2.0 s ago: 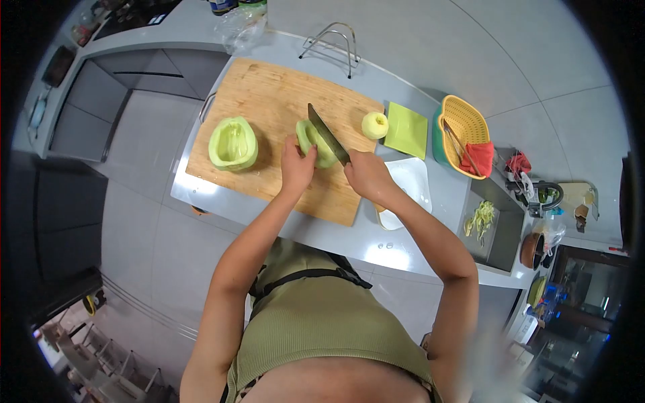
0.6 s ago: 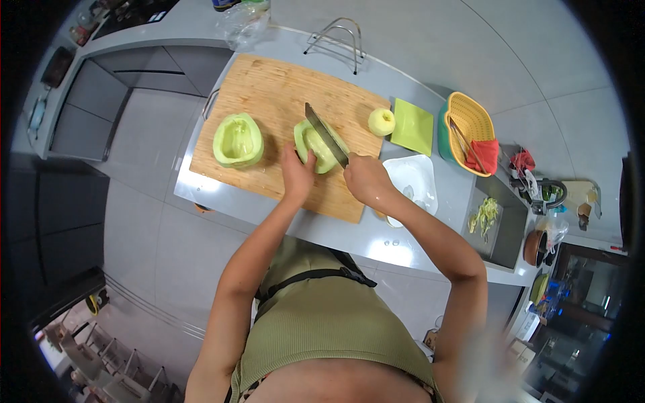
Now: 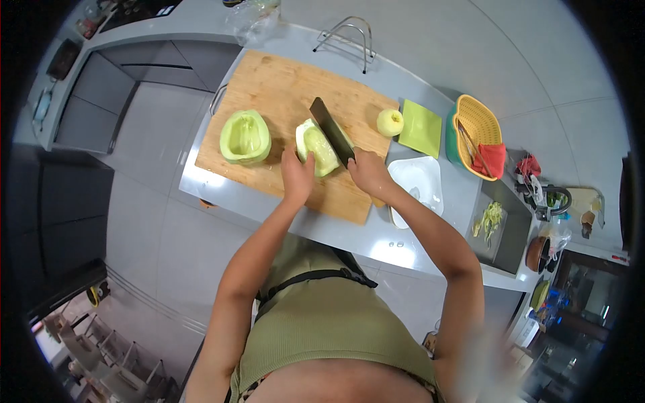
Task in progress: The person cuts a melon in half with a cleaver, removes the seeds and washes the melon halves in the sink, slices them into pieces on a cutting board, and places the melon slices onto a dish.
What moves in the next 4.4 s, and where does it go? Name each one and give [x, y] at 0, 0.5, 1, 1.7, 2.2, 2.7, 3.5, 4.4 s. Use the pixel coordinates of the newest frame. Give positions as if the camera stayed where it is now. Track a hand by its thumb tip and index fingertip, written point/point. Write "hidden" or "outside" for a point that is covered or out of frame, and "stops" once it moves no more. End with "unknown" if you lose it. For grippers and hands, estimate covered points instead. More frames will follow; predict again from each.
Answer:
cleaver with wooden handle: [334, 134] [340, 137] [334, 136] [332, 133] [331, 140] [317, 134] [313, 138] [316, 133]
peeled melon half, sliced into a bunch of strips: [319, 147] [324, 144] [323, 145] [322, 146] [322, 145] [319, 142] [321, 141] [331, 138]
left hand: [311, 156]/[300, 147] [315, 150]/[303, 143] [316, 151]/[304, 143] [312, 149]/[303, 147] [313, 149]/[304, 146] [307, 152]/[297, 147] [307, 148]/[294, 143] [301, 144]/[291, 137]
right hand: [350, 160]/[355, 160] [359, 170]/[364, 170] [354, 169]/[360, 168] [349, 163]/[355, 161] [350, 171]/[357, 171] [332, 163]/[339, 163] [333, 169]/[340, 168] [337, 157]/[340, 150]

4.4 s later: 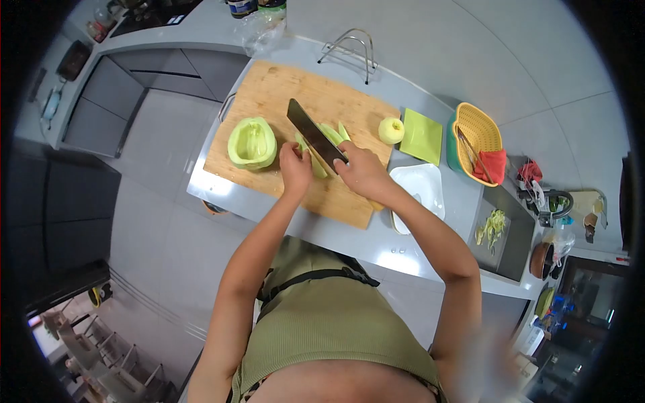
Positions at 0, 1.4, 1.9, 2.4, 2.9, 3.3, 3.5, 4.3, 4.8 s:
cleaver with wooden handle: [319, 139] [328, 84] [328, 77] [324, 81] [319, 89] [324, 93] stops
white square dish: [420, 194] [420, 194] [420, 194] [420, 194] [422, 198] [423, 200] [422, 199] [461, 214] [511, 247]
curved melon slice: [302, 142] [313, 90] [288, 76] [261, 99] stops
left hand: [305, 151]/[296, 145] [300, 100]/[298, 87] [310, 95]/[311, 81] [288, 108]/[287, 98] [294, 113]/[294, 104] [389, 183]/[395, 166] [399, 200]/[396, 178] [437, 202]/[439, 195] [498, 232]/[499, 230]
right hand: [339, 161]/[342, 155] [349, 98]/[344, 85] [350, 88]/[344, 79] [343, 96]/[338, 83] [339, 110]/[334, 97] [422, 171]/[423, 165] [440, 204]/[444, 201] [475, 220]/[478, 216] [515, 265]/[519, 264]

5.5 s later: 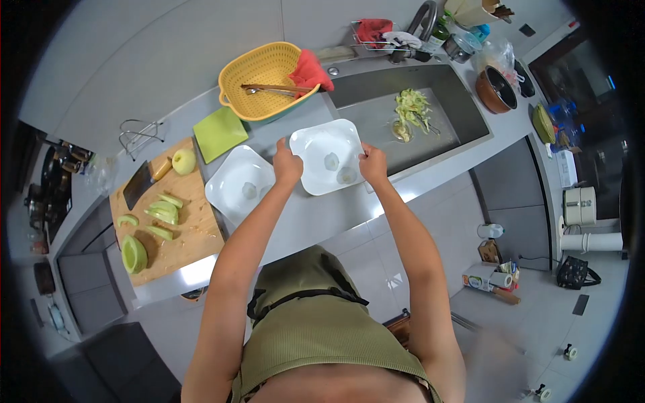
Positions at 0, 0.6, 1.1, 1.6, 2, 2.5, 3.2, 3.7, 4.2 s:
white square dish: [241, 184] [249, 182] [260, 181] [351, 131] [394, 111] [399, 110] [355, 111] [255, 179] [251, 182]
left hand: [292, 157]/[282, 139] [256, 177]/[243, 159] [232, 213]/[218, 202] [325, 149]/[323, 135] [370, 116]/[370, 103] [373, 118]/[377, 103] [329, 130]/[322, 108] [218, 197]/[215, 183] [219, 198]/[213, 185]
right hand: [361, 156]/[361, 145] [308, 153]/[306, 139] [274, 173]/[269, 166] [392, 133]/[393, 121] [440, 117]/[445, 112] [441, 116]/[447, 113] [403, 109]/[406, 95] [278, 173]/[273, 150] [262, 171]/[257, 160]

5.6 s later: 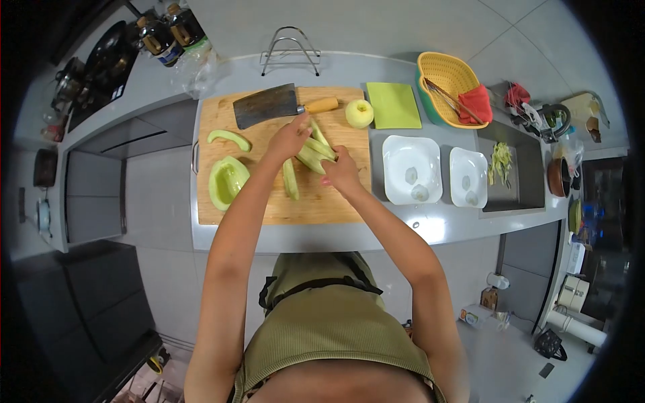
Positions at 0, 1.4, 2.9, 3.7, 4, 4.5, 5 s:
peeled melon half, sliced into a bunch of strips: [313, 154] [415, 157] stops
long melon slice: [290, 179] [290, 179] [290, 179] [313, 168] [406, 179] stops
thin melon slice: [319, 133] [319, 133] [410, 173] stops
left hand: [311, 134]/[305, 116] [404, 153]/[400, 145] [385, 171]/[388, 166] [313, 188]/[304, 179] [393, 190]/[395, 180] [379, 165]/[379, 158] [206, 144]/[204, 132]
right hand: [323, 162]/[331, 151] [429, 149]/[433, 143] [424, 165]/[426, 159] [320, 149]/[323, 138] [420, 173]/[425, 172] [413, 167]/[416, 164] [244, 150]/[242, 136]

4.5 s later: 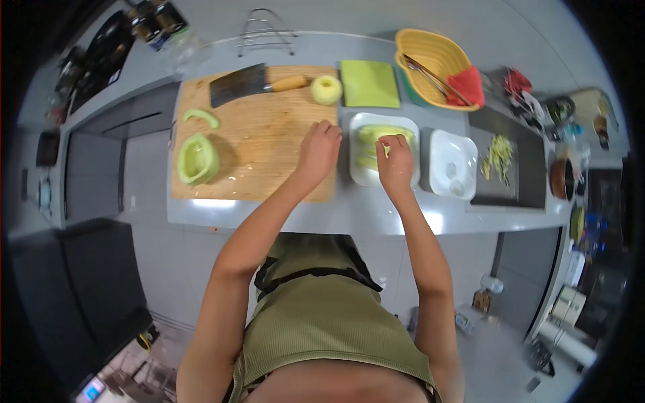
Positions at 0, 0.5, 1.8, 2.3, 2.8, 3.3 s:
curved melon slice: [203, 115] [199, 115] [339, 136] [391, 171] [370, 169] [370, 169]
left hand: [338, 141]/[339, 133] [178, 122]/[178, 111] [311, 133]/[313, 125] [368, 166]/[367, 164] [337, 156]/[335, 148] [256, 120]/[248, 102]
right hand: [379, 145]/[383, 142] [210, 127]/[209, 114] [356, 149]/[361, 139] [405, 178]/[408, 171] [370, 153]/[377, 144] [262, 96]/[258, 87]

